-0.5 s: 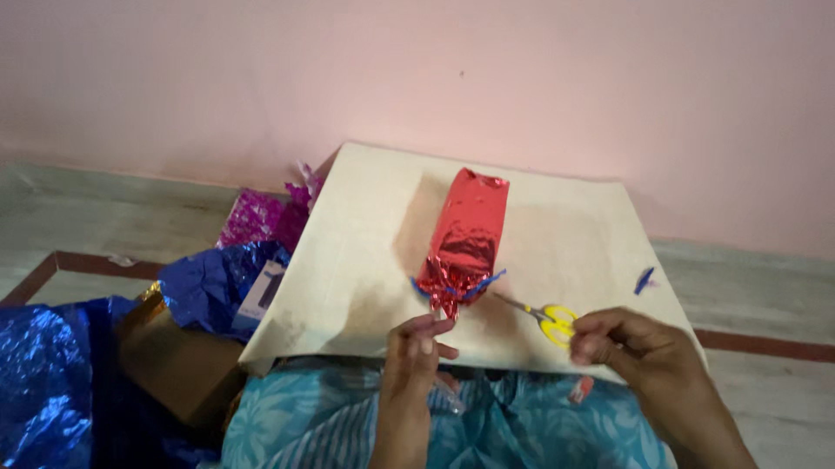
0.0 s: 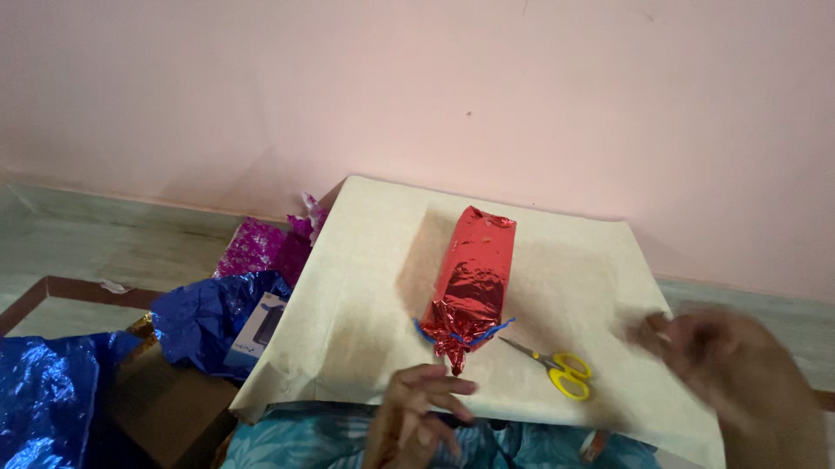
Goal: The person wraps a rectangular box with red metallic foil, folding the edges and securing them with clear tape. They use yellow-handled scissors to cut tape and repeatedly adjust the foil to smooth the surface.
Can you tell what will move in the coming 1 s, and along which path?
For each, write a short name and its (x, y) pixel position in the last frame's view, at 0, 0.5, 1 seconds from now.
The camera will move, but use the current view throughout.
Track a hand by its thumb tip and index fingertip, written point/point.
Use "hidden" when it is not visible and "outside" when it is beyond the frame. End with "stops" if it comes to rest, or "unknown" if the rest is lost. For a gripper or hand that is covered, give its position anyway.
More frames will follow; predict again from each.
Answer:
left hand: (429, 429)/(438, 369) (415, 256)/(410, 257) (457, 268)/(439, 268)
right hand: (650, 321)/(646, 300) (493, 249)/(492, 230) (565, 185)/(555, 189)

